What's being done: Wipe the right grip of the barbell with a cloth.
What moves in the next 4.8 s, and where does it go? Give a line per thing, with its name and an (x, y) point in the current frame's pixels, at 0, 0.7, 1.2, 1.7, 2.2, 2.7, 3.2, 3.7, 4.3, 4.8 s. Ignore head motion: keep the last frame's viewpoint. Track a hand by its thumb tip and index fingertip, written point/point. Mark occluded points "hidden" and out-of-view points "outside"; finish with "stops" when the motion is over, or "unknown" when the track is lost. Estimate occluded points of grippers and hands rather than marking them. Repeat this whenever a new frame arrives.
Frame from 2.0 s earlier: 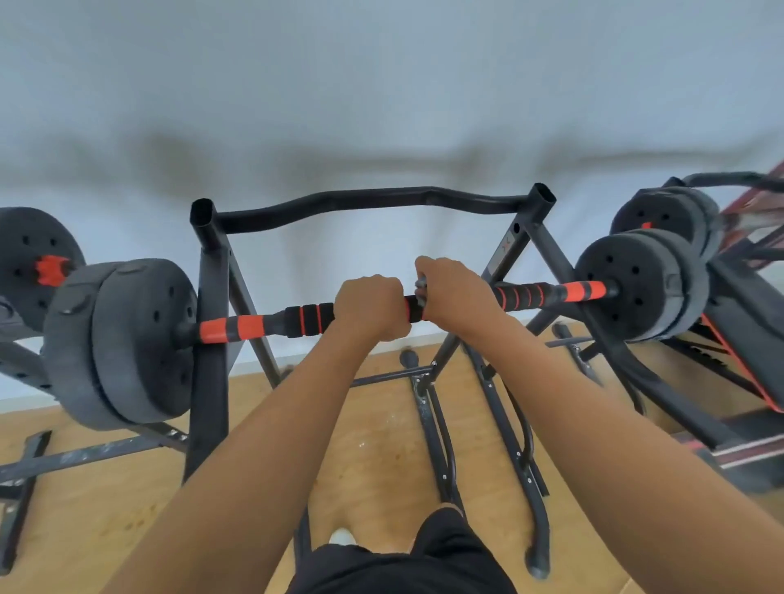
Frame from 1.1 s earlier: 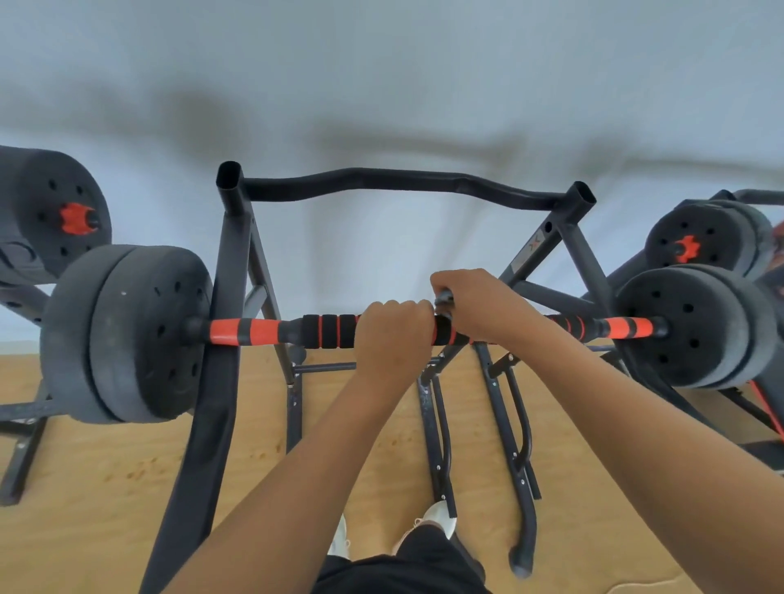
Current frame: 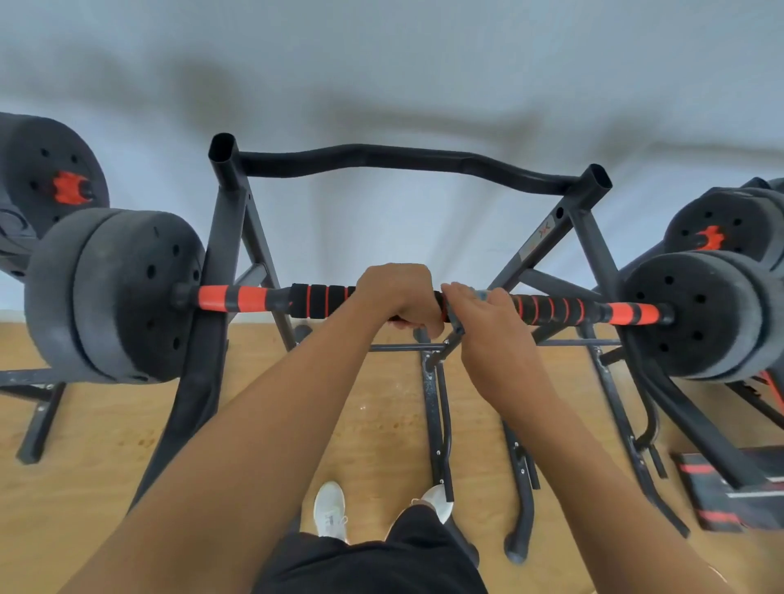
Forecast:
blue-gray cloth: (467, 304) (445, 306) (498, 291) (475, 287) (453, 266) (481, 270) (482, 247) (485, 212) (481, 229) (477, 220)
black and orange barbell with gray plates: (429, 305) (430, 305) (427, 287) (430, 278) (428, 277) (425, 264) (431, 261) (437, 251) (431, 236) (426, 236)
left hand: (430, 333)/(414, 324) (420, 303)/(416, 302) (425, 295)/(420, 286) (431, 312)/(416, 299) (424, 275)/(418, 277) (444, 295)/(423, 277) (421, 282)/(411, 267) (432, 272)/(421, 247) (431, 261)/(416, 257) (425, 236)/(415, 238)
right hand: (485, 332)/(447, 289) (468, 323)/(451, 302) (503, 300)/(498, 256) (467, 329)/(455, 257) (467, 273)/(453, 257) (493, 313)/(464, 251) (474, 286)/(462, 255) (503, 227)/(479, 198) (473, 265)/(466, 206) (465, 244)/(449, 212)

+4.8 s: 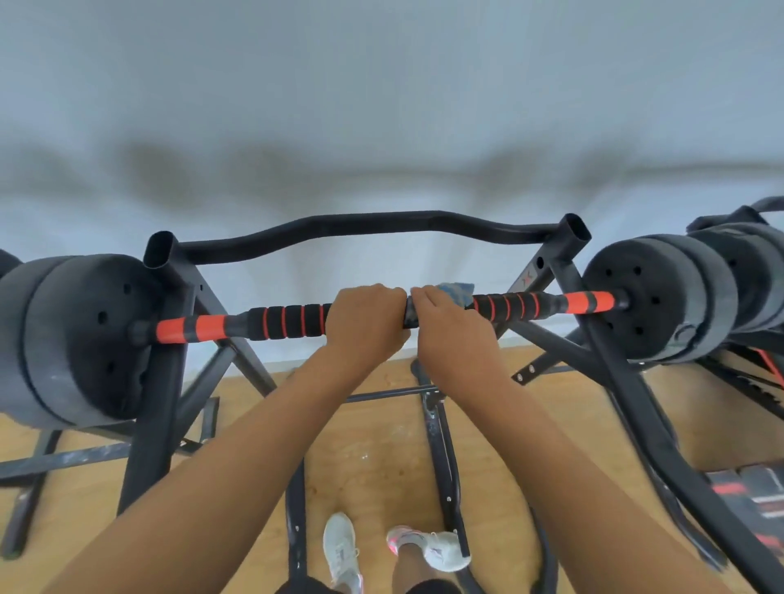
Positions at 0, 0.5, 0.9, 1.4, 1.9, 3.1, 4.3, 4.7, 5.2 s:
blue-gray cloth: (447, 296) (452, 298) (484, 304) (449, 341) (450, 352) (399, 416) (441, 407) (493, 279) (437, 307)
left hand: (396, 311)/(384, 317) (411, 335)/(397, 326) (433, 287)/(437, 269) (442, 307)/(442, 307) (468, 331)/(453, 334) (417, 409)/(407, 398) (467, 393)/(458, 385) (421, 317)/(436, 293) (391, 317)/(392, 319)
right hand: (436, 325)/(416, 289) (457, 343)/(425, 284) (504, 297)/(483, 263) (440, 350)/(458, 334) (475, 343)/(463, 331) (421, 408)/(412, 397) (417, 415)/(417, 387) (486, 279)/(489, 261) (449, 309)/(440, 314)

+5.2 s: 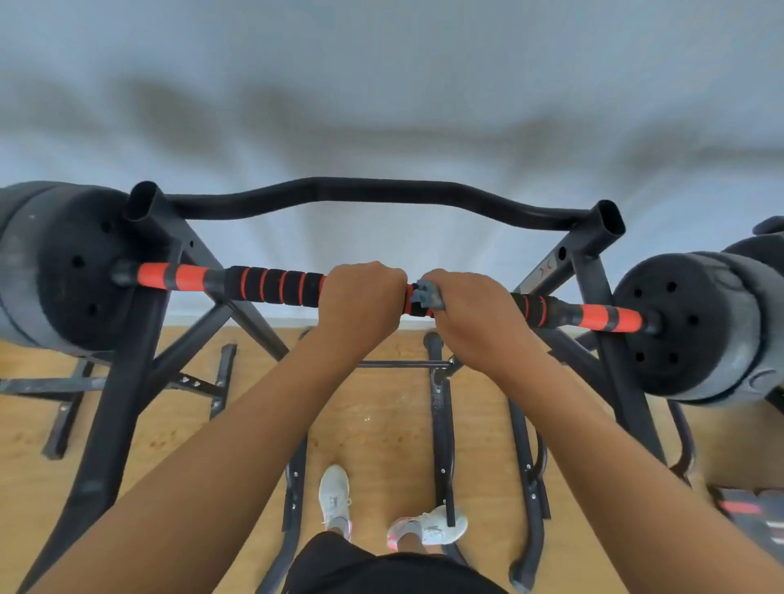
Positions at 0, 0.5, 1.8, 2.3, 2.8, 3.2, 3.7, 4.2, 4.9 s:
blue-gray cloth: (428, 295) (445, 334) (426, 275) (448, 305) (435, 287) (449, 309) (429, 290) (446, 302) (456, 298)
left hand: (380, 298)/(379, 302) (406, 328)/(389, 307) (403, 282)/(397, 282) (423, 336)/(400, 317) (405, 291)/(399, 286) (423, 322)/(401, 305) (404, 288)/(396, 290) (423, 333)/(406, 308) (426, 331)/(402, 317)
right hand: (440, 298)/(430, 302) (459, 348)/(427, 301) (437, 286)/(431, 283) (457, 334)/(426, 277) (446, 301)/(431, 301) (460, 338)/(428, 290) (442, 299)/(435, 297) (459, 330)/(430, 288) (449, 330)/(443, 269)

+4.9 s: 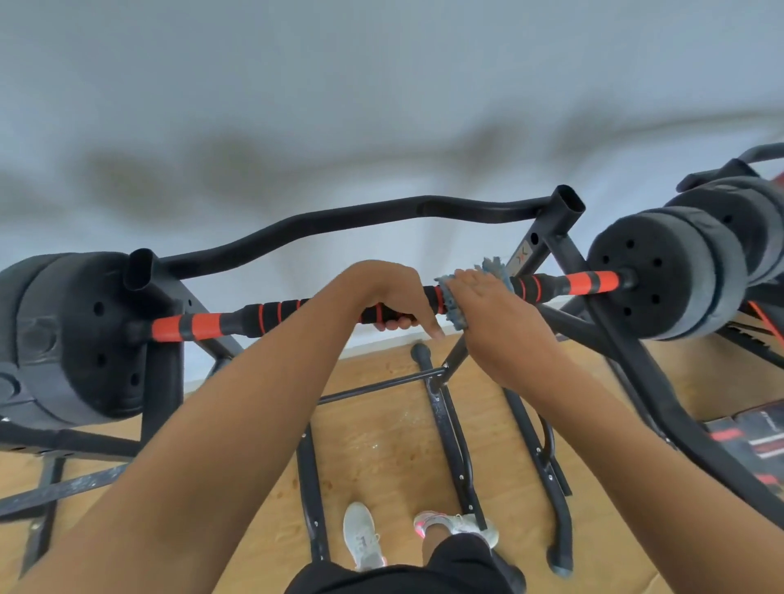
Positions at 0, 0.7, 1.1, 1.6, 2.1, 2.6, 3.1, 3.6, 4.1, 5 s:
blue-gray cloth: (466, 295) (467, 288) (456, 276) (458, 283) (442, 276) (467, 304) (479, 213) (459, 250) (478, 251) (477, 251)
black and orange barbell with gray plates: (394, 304) (391, 303) (386, 297) (385, 286) (386, 283) (387, 276) stops
left hand: (444, 333)/(416, 325) (430, 321)/(409, 313) (436, 302)/(415, 285) (436, 313)/(414, 307) (410, 274)/(408, 278) (433, 292)/(419, 282) (445, 275)/(429, 257) (430, 282)/(423, 265) (447, 296)/(422, 290) (448, 290)/(428, 287)
right hand: (467, 326)/(448, 272) (473, 320)/(452, 266) (471, 283)/(461, 283) (470, 316)/(450, 254) (462, 293)/(440, 283) (492, 317)/(453, 273) (498, 211)/(467, 212) (461, 247)/(467, 262) (486, 279)/(459, 230) (492, 279)/(459, 238)

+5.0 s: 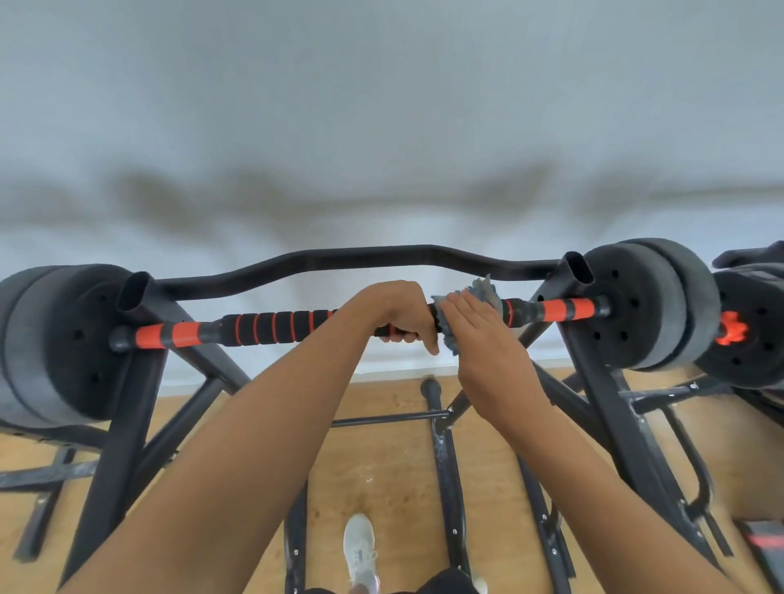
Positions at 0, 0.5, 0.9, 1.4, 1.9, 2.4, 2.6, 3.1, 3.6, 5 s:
blue-gray cloth: (466, 311) (467, 315) (468, 312) (465, 307) (474, 313) (464, 305) (464, 302) (493, 356) (481, 356) (469, 326)
black and orange barbell with gray plates: (372, 322) (377, 320) (375, 322) (374, 323) (376, 324) (373, 324) (372, 325) (373, 324) (376, 319) (376, 348)
left hand: (435, 346)/(415, 339) (417, 310)/(409, 313) (431, 348)/(414, 341) (425, 307)/(418, 315) (445, 333)/(424, 316) (420, 310)/(417, 314) (417, 326)/(412, 325) (435, 334)/(425, 317) (402, 292)/(404, 306) (449, 362)/(427, 345)
right hand: (477, 343)/(448, 296) (470, 340)/(452, 294) (473, 347)/(451, 291) (467, 338)/(442, 318) (484, 339)/(455, 298) (463, 336)/(446, 327) (467, 336)/(445, 317) (500, 358)/(485, 336) (486, 334)/(474, 326) (479, 329)/(475, 317)

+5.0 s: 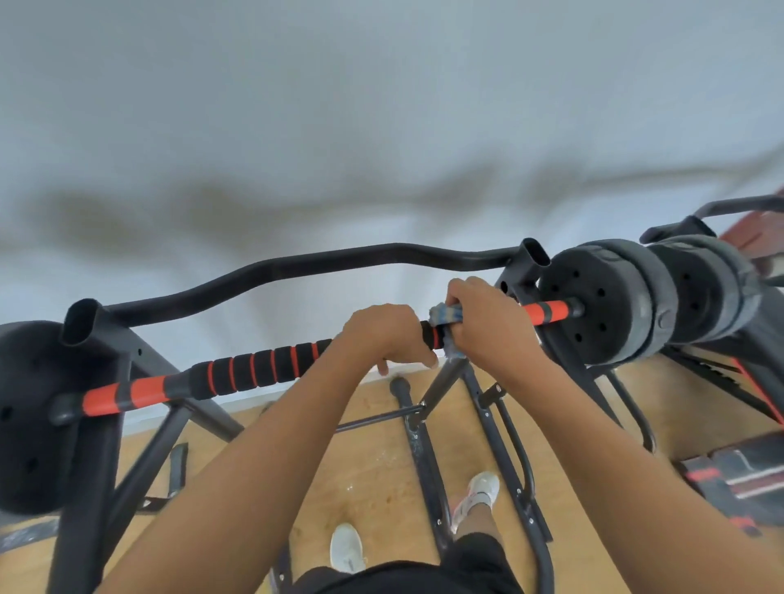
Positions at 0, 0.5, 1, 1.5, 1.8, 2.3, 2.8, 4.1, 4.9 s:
blue-gray cloth: (447, 318) (443, 326) (448, 352) (453, 348) (447, 345) (443, 331) (447, 319) (493, 305) (501, 287)
black and orange barbell with gray plates: (358, 352) (363, 375) (362, 403) (363, 387) (366, 395) (359, 365) (362, 378) (365, 370) (368, 357)
left hand: (432, 356)/(408, 342) (431, 347)/(422, 349) (396, 380)/(400, 394) (427, 377)/(415, 367) (406, 372)/(412, 379) (423, 356)/(412, 337) (405, 364)/(410, 373) (441, 358)/(436, 350) (455, 351)/(441, 339)
right hand: (458, 320)/(452, 309) (455, 333)/(451, 319) (464, 359)/(454, 343) (472, 353)/(457, 340) (468, 353)/(452, 342) (459, 336)/(451, 323) (462, 318)/(453, 315) (512, 311)/(489, 285) (529, 287)/(505, 269)

